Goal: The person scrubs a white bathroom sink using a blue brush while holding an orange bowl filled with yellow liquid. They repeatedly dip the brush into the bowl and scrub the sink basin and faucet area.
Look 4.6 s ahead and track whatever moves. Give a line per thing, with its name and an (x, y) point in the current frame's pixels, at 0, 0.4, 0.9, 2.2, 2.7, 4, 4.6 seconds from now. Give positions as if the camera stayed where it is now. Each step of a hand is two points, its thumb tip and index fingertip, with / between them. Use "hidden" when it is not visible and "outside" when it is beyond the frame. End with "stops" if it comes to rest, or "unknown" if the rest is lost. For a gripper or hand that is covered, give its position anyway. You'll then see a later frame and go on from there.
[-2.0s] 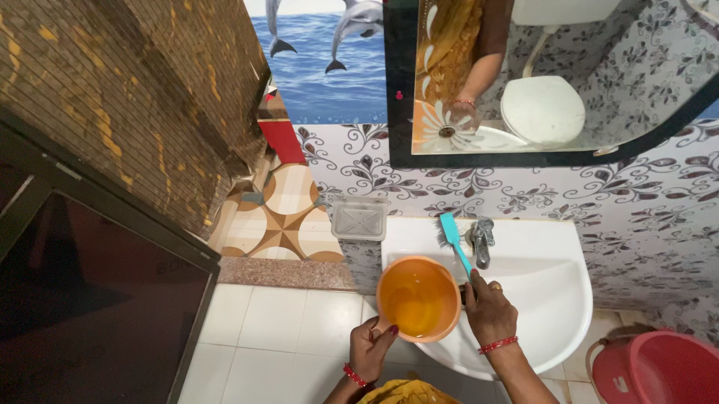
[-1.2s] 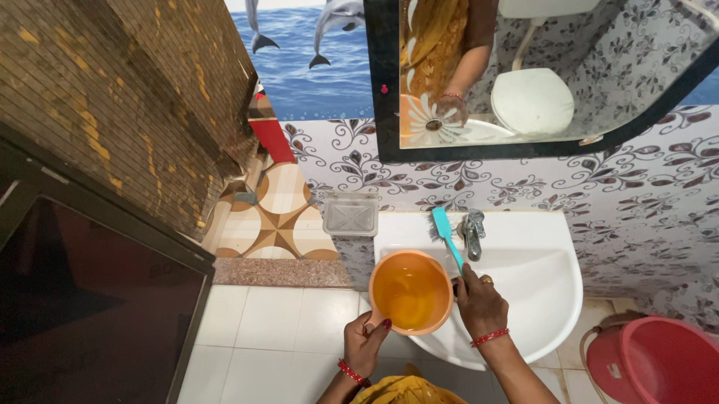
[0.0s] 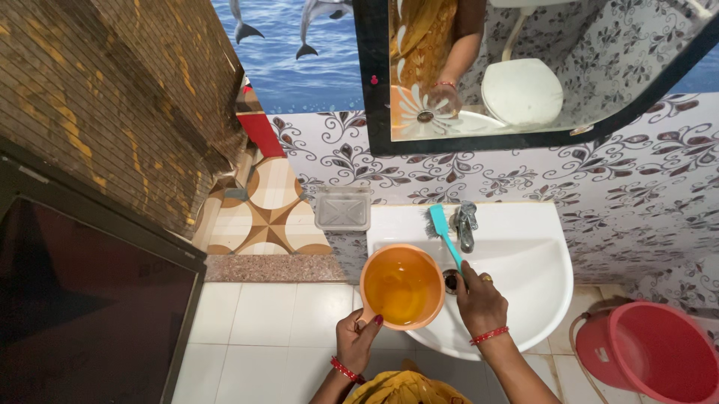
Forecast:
orange plastic bowl with handle: (401, 286) (402, 285) (400, 286) (388, 293) (379, 296) (431, 217) (408, 267)
turquoise scrub brush: (447, 237) (454, 243) (450, 228) (450, 228) (449, 228) (472, 241) (467, 241)
left hand: (379, 316)/(382, 317) (379, 315)/(382, 318) (377, 317)/(380, 321) (360, 325)/(365, 320) (353, 332)/(353, 321) (416, 218)/(406, 230) (382, 285)/(381, 293)
right hand: (458, 277)/(465, 262) (465, 285)/(471, 270) (460, 264)/(465, 250) (462, 262)/(467, 249) (457, 261)/(461, 250) (483, 264)/(485, 249) (474, 275)/(477, 264)

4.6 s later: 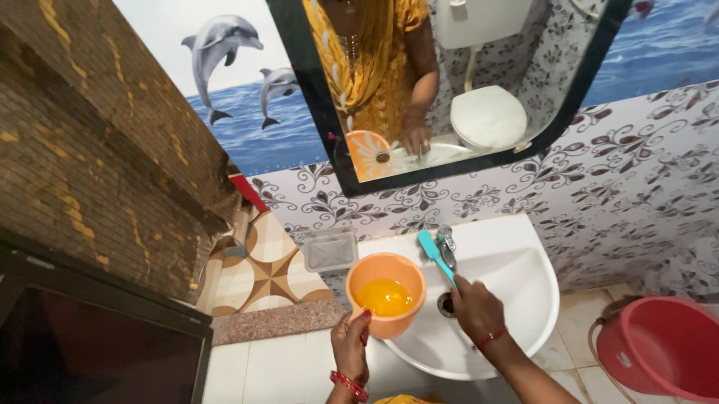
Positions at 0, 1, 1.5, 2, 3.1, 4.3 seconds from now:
orange plastic bowl with handle: (385, 293) (384, 311) (379, 313) (377, 320) (378, 317) (380, 313)
turquoise scrub brush: (439, 259) (399, 261) (427, 249) (463, 263) (503, 251) (515, 245)
left hand: (364, 313)/(364, 321) (369, 348)/(371, 345) (364, 352)/(365, 345) (362, 360)/(363, 348) (367, 356)/(367, 351) (374, 353)/(377, 352)
right hand: (451, 291)/(453, 280) (425, 288)/(424, 274) (436, 286)/(441, 273) (478, 297)/(484, 284) (519, 284)/(523, 271) (526, 278)/(530, 265)

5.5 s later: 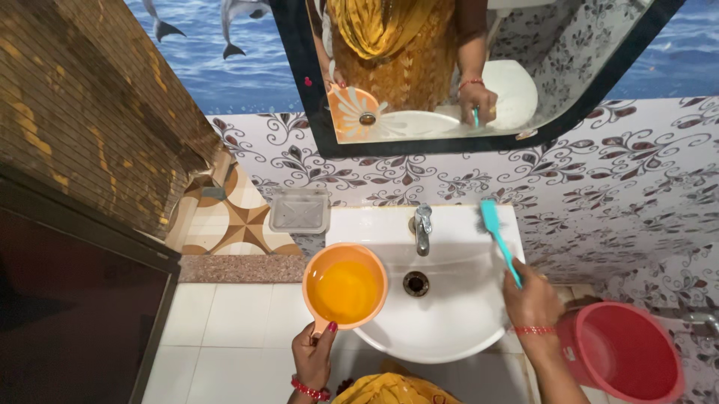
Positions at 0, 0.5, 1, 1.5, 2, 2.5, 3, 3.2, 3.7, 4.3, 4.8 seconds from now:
turquoise scrub brush: (499, 238) (501, 244) (499, 252) (495, 254) (487, 240) (485, 238) (506, 237) (469, 242) (462, 233) (503, 245) (506, 256)
right hand: (502, 271)/(511, 257) (503, 281)/(511, 268) (504, 291)/(510, 277) (504, 291)/(511, 278) (501, 276)/(509, 262) (498, 274)/(505, 263) (512, 272)/(517, 260) (487, 275)/(490, 263) (483, 266)/(486, 253) (504, 279)/(513, 266) (509, 293)/(517, 280)

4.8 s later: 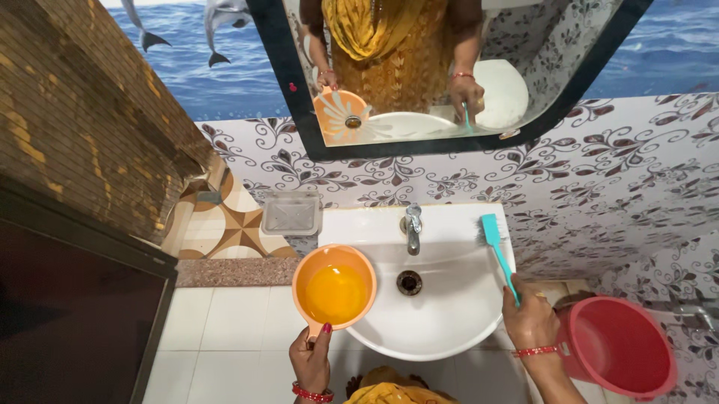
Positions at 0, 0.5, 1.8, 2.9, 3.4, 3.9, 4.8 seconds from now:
turquoise scrub brush: (499, 252) (502, 248) (479, 230) (436, 244) (445, 251) (456, 252) (480, 247)
right hand: (502, 288)/(510, 275) (508, 284)/(515, 271) (483, 258)/(492, 247) (447, 278)/(452, 266) (458, 286)/(464, 272) (471, 286)/(479, 272) (496, 280)/(503, 267)

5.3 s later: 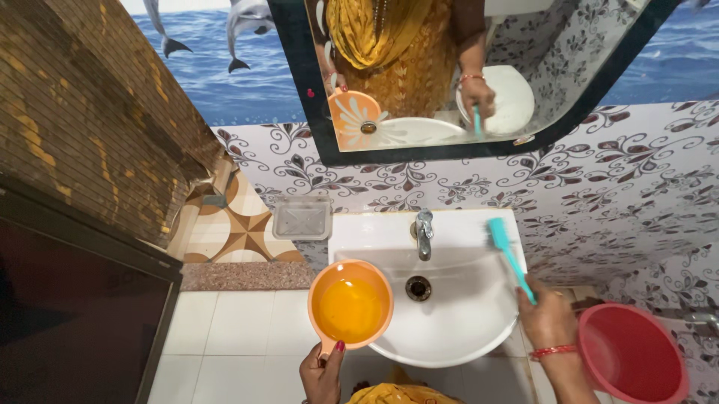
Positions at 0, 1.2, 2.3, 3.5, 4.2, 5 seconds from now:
turquoise scrub brush: (508, 255) (465, 239) (454, 257) (494, 242) (451, 249) (496, 239)
right hand: (520, 286)/(527, 274) (480, 271)/(485, 258) (469, 291)/(474, 278) (498, 273)/(504, 261) (468, 281)/(472, 269) (502, 271)/(508, 260)

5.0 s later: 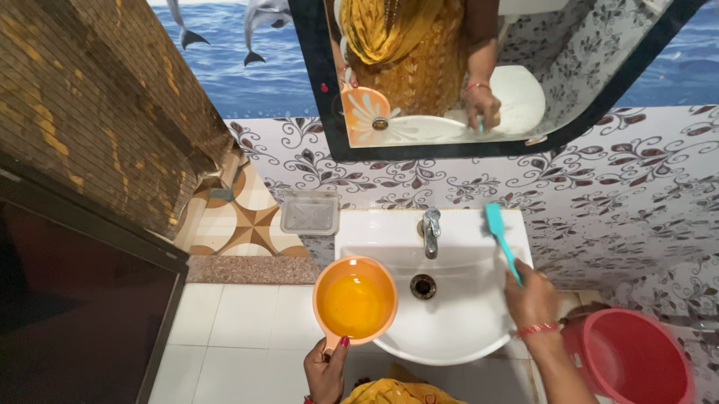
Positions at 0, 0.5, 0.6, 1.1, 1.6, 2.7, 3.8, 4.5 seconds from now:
turquoise scrub brush: (502, 239) (501, 236) (478, 236) (469, 238) (470, 236) (489, 249) (522, 265) (462, 270)
right hand: (507, 272)/(514, 260) (508, 270)/(515, 258) (486, 269)/(493, 256) (480, 275)/(485, 261) (481, 271)/(486, 258) (505, 292)/(509, 276) (523, 305)/(533, 292) (492, 296)/(483, 283)

